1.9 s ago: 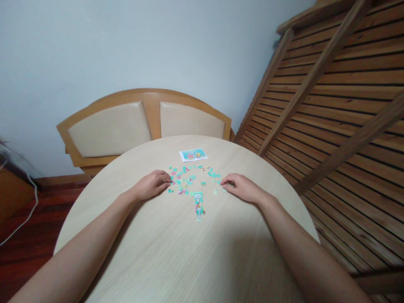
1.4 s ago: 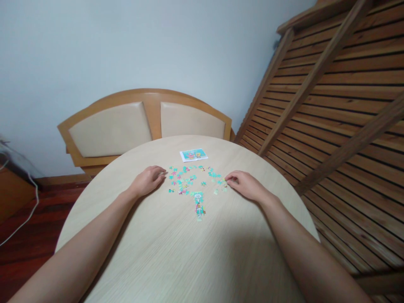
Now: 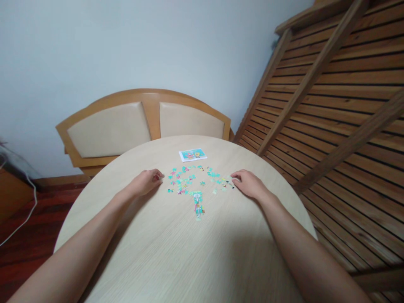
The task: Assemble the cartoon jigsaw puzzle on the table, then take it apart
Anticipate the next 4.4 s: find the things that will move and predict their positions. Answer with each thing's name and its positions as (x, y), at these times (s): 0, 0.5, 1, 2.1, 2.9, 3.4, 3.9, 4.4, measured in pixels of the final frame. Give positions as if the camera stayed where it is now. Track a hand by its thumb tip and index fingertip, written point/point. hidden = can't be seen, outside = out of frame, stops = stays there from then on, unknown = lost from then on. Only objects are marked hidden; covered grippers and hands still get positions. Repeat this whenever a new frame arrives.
turquoise puzzle piece: (163, 177) (184, 184) (196, 190) (200, 200) (200, 201) hidden hidden hidden
left hand: (162, 181)/(162, 178) (182, 189)/(184, 185) (195, 191)/(193, 182) (192, 209)/(199, 202) (192, 209)/(199, 202) (195, 212)/(202, 207) stops
right hand: (233, 179)/(231, 177) (232, 176)/(230, 176) (198, 192)/(193, 189) (203, 204)/(200, 203) (204, 206)/(199, 208) (235, 181)/(233, 183) (227, 185)/(225, 182) (226, 187)/(225, 184)

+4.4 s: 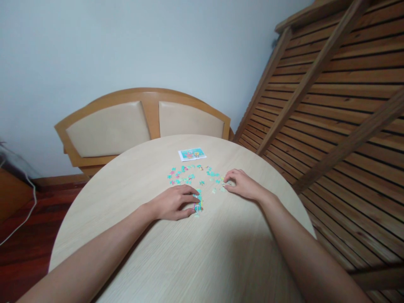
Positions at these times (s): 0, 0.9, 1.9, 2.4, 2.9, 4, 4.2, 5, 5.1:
yellow cartoon face puzzle piece: (223, 184) (205, 201) (204, 203) stops
left hand: (194, 212)/(201, 206) (194, 212)/(203, 204) (194, 211)/(203, 204) (195, 212)/(203, 205) (194, 211)/(201, 205) (178, 187)/(184, 188) (182, 190)/(188, 188) (189, 199)/(196, 194) (189, 200)/(195, 195)
right hand: (225, 187)/(224, 184) (206, 199)/(201, 199) (206, 198)/(203, 199) (206, 198)/(203, 201) (208, 195)/(205, 194) (203, 185)/(199, 178) (207, 183)/(202, 181) (200, 184)/(196, 177) (201, 187)/(196, 181)

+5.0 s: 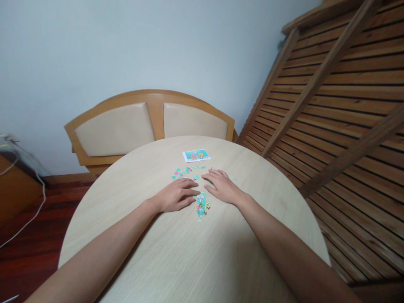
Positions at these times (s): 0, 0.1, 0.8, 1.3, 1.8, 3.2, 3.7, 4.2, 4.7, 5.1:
yellow and brown puzzle piece: hidden hidden (211, 199) (212, 202) (215, 205) (209, 208) stops
yellow and green puzzle piece: hidden hidden hidden hidden hidden hidden (232, 179) (225, 184) (223, 197) (217, 201)
left hand: (194, 200)/(201, 195) (194, 201)/(200, 196) (199, 205)/(203, 201) (199, 210)/(206, 204) (199, 211)/(206, 203) (200, 211)/(208, 204) (203, 217)/(211, 210) stops
right hand: (205, 186)/(201, 178) (206, 188)/(201, 182) (214, 200)/(209, 200) (214, 205)/(212, 200) (218, 210)/(214, 206) (230, 184)/(224, 185) (235, 178)/(233, 178) (229, 186)/(223, 185) (224, 198)/(219, 199) (219, 202)/(219, 200)

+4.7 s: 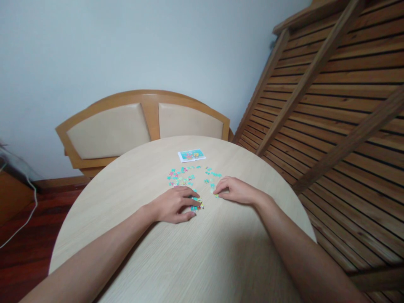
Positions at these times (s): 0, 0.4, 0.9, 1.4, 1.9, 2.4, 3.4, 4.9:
yellow and green puzzle piece: (216, 195) (210, 200) (209, 199) (206, 199) (206, 200) stops
left hand: (195, 216)/(203, 208) (195, 215)/(203, 208) (194, 216)/(203, 207) (194, 215)/(203, 208) (194, 216)/(203, 207) (194, 216)/(204, 207) (194, 216)/(204, 206) (176, 185)/(179, 186)
right hand: (217, 197)/(212, 197) (212, 201)/(211, 199) (209, 202)/(208, 198) (209, 201)/(203, 198) (210, 203)/(207, 200) (205, 202)/(204, 199) (204, 202)/(203, 199) (216, 189)/(214, 191)

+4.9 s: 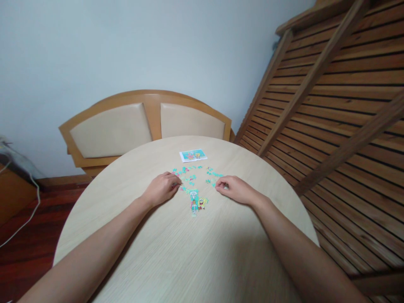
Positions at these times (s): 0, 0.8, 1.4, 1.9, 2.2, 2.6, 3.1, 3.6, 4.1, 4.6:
pale puzzle piece with black patch: hidden hidden hidden hidden hidden hidden (232, 187) (231, 187) (224, 190) (206, 209)
left hand: (178, 185)/(182, 185) (172, 187)/(175, 179) (167, 178)/(168, 175) (164, 178)/(166, 170) (172, 180)/(174, 174) (179, 185)/(179, 177) stops
right hand: (218, 189)/(216, 191) (227, 189)/(226, 179) (218, 186)/(217, 184) (211, 190)/(209, 176) (212, 189)/(209, 178) (221, 179)/(217, 176) (232, 187)/(232, 185) (232, 189)/(231, 187) (224, 193)/(224, 188) (207, 210)/(204, 208)

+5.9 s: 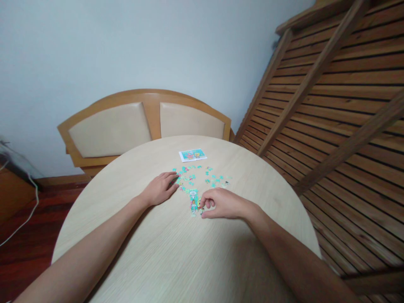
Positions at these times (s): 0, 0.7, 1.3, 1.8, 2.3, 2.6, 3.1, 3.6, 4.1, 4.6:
pale puzzle piece with dark spot: (227, 182) (227, 182) (226, 182) (226, 183) (228, 182) (215, 185) (199, 201) (198, 211) stops
right hand: (203, 218)/(201, 210) (203, 218)/(202, 213) (218, 189)/(216, 191) (226, 184)/(224, 182) (227, 185)/(227, 183) (216, 187)/(214, 186) (198, 205)/(197, 203) (196, 211)/(199, 209) (196, 212)/(201, 211) (199, 208)/(201, 207)

